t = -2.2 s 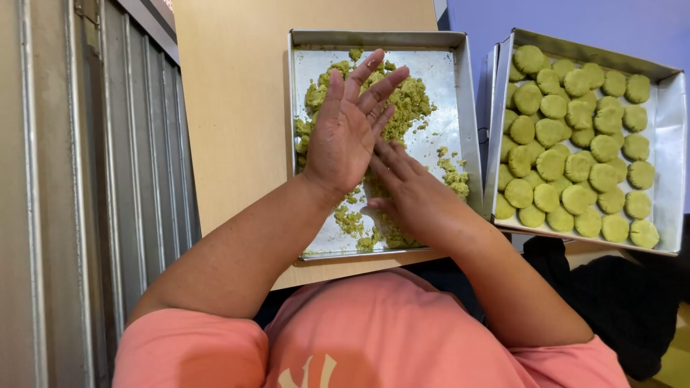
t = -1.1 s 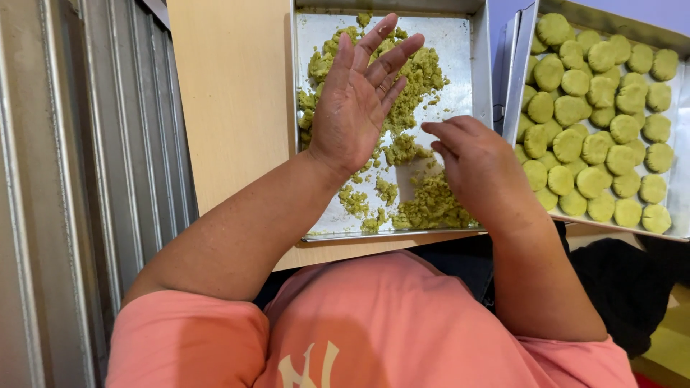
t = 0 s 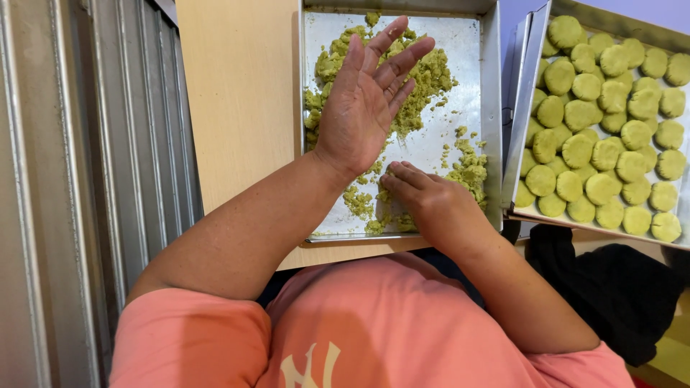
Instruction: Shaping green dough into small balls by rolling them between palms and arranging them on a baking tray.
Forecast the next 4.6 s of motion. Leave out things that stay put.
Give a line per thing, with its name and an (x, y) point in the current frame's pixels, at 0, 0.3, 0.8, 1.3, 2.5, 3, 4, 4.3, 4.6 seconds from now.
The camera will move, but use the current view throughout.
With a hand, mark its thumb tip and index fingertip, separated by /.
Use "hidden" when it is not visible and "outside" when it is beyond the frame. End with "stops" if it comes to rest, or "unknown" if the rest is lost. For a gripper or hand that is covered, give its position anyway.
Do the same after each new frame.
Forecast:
green dough piece: (416, 151) (418, 150) (385, 133) (385, 125) (381, 122) hidden hidden (397, 121) (382, 118)
left hand: (353, 43)/(403, 22) (382, 53)/(426, 39) (386, 53)/(441, 53) (381, 51)/(434, 50) (366, 41)/(431, 36) (367, 42)/(444, 42) (365, 42)/(442, 41) (363, 41)/(442, 38) (339, 34)/(424, 18)
right hand: (418, 198)/(386, 179) (414, 171)/(407, 127) (406, 130)/(387, 122) (396, 127)/(390, 119) (451, 113)/(442, 104) (394, 148)/(368, 127) (392, 138)/(373, 127) (401, 129)/(399, 109) (395, 129)/(381, 93)

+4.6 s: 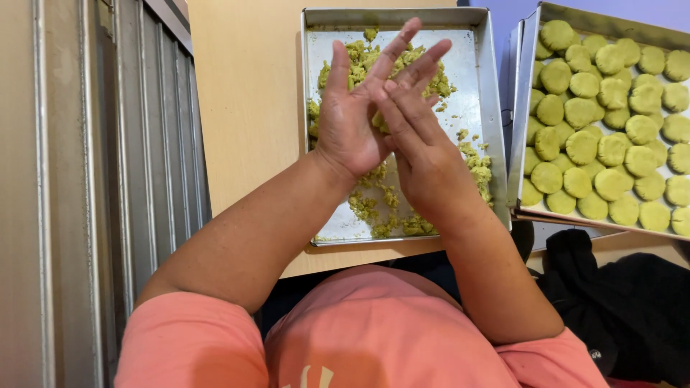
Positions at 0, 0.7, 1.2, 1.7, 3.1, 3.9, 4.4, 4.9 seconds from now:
left hand: (336, 43)/(414, 24) (342, 43)/(426, 33) (319, 40)/(396, 14) (353, 48)/(425, 35) (325, 38)/(402, 17) (340, 44)/(408, 24) (365, 51)/(444, 48) (341, 42)/(420, 28)
right hand: (395, 131)/(378, 95) (383, 140)/(383, 91) (377, 161)/(373, 117) (357, 185)/(345, 137) (370, 170)/(366, 124) (366, 184)/(355, 141) (358, 166)/(368, 105) (390, 142)/(398, 98)

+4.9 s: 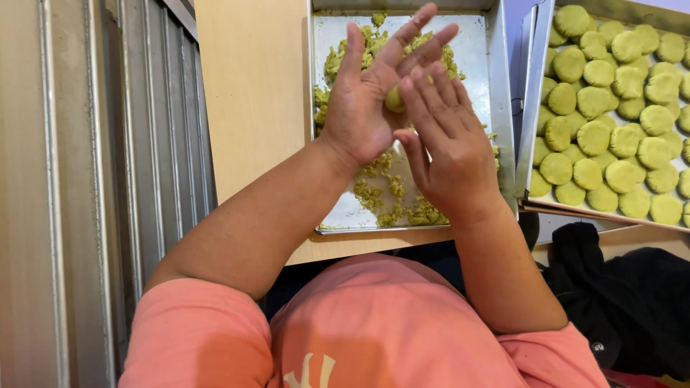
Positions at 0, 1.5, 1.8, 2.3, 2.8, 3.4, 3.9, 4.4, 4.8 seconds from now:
green dough piece: (396, 98) (394, 98) (394, 97) (377, 108) (376, 108) (375, 109) (373, 115) (374, 113) (381, 111)
left hand: (348, 25)/(431, 10) (343, 26)/(421, 8) (359, 28)/(437, 13) (338, 27)/(414, 8) (343, 31)/(427, 10) (342, 28)/(430, 10) (351, 33)/(436, 14) stops
right hand: (398, 130)/(407, 84) (396, 136)/(407, 87) (392, 135)/(406, 77) (383, 153)/(381, 108) (365, 165)/(366, 110) (392, 154)/(377, 102) (378, 148)/(372, 102) (382, 146)/(377, 97) (410, 139)/(398, 84)

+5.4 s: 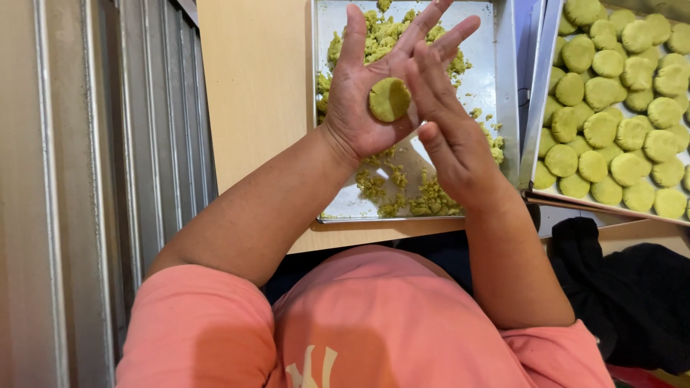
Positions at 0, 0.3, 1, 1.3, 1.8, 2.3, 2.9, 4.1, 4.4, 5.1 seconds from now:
green dough piece: (389, 99) (384, 100) (391, 95) (389, 94) (385, 98) (395, 116) (396, 135) (644, 183) stops
left hand: (352, 11)/(449, 1) (352, 13)/(445, 0) (350, 15)/(439, 2) (349, 15)/(434, 4) (350, 14)/outside (367, 19)/(462, 16) (380, 25)/(478, 23) (347, 17)/(413, 12) (345, 23)/(409, 19) (350, 23)/(410, 20)
right hand: (421, 124)/(408, 66) (396, 128)/(393, 72) (403, 131)/(381, 87) (384, 136)/(368, 91) (389, 129)/(378, 82) (441, 106)/(431, 74) (411, 139)/(399, 129) outside (516, 166)/(506, 143) (432, 161)/(423, 151)

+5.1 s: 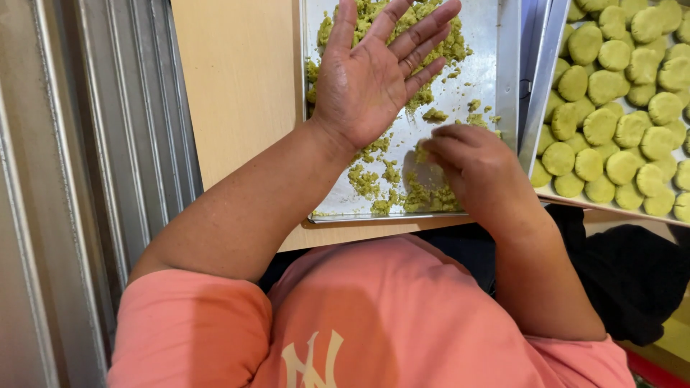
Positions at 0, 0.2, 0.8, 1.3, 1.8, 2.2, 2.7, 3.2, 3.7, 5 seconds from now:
right hand: (433, 153)/(424, 143) (429, 137)/(414, 112) (405, 184)/(379, 172) (384, 193)/(359, 184) (432, 156)/(403, 131) (426, 158)/(399, 140) (435, 141)/(419, 123) (408, 142)/(405, 132) (422, 147)/(404, 131) (423, 143)/(404, 137)

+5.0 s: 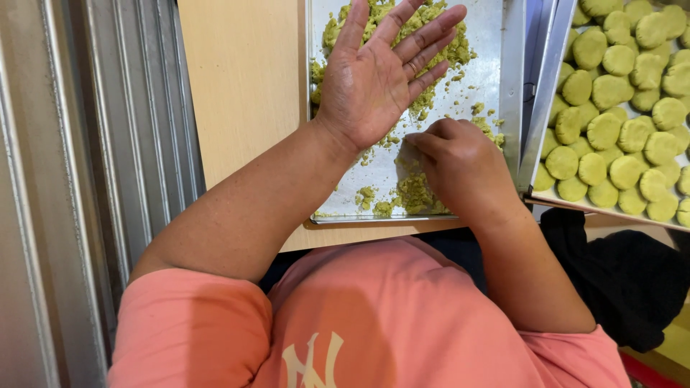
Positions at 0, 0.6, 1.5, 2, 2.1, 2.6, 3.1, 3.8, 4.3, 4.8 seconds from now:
green dough piece: hidden (394, 107) (386, 106) hidden hidden hidden (396, 90) (397, 85) (398, 81) hidden
left hand: (363, 2)/outside (383, 6)/(456, 7) (368, 2)/outside (345, 0)/outside (342, 1)/outside (373, 5)/outside (361, 1)/outside (373, 0)/(467, 6) outside outside
right hand: (426, 145)/(408, 139) (404, 114)/(395, 83) (398, 109)/(387, 100) (393, 123)/(376, 104) (398, 128)/(377, 114) (356, 153)/(350, 97) (395, 117)/(400, 60) (378, 121)/(393, 63) (398, 113)/(412, 59) (378, 159)/(368, 112)

